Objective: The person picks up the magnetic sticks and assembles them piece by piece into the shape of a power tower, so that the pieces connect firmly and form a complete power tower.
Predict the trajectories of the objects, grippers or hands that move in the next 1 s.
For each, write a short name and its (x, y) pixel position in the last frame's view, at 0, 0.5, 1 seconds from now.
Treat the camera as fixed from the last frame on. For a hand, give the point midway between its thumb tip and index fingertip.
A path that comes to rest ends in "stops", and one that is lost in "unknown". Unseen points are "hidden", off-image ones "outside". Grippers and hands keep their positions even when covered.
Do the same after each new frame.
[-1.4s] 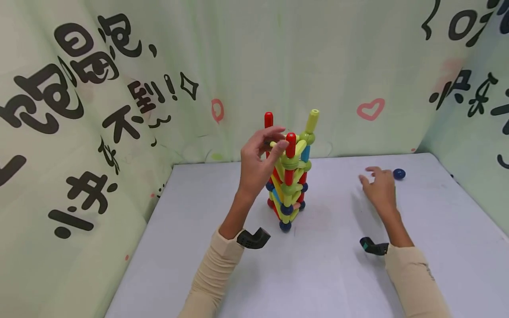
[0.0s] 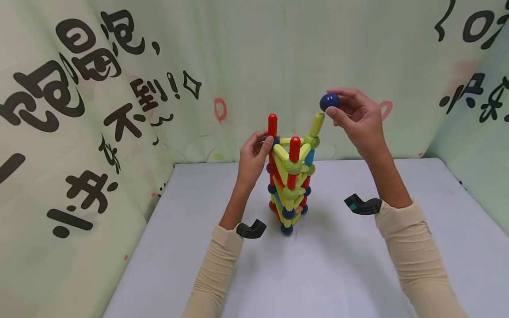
dark blue magnetic ball: (329, 102) (323, 106) (293, 111)
yellow-green magnetic stick: (317, 125) (317, 124) (301, 125)
right hand: (335, 104) (322, 124) (308, 127)

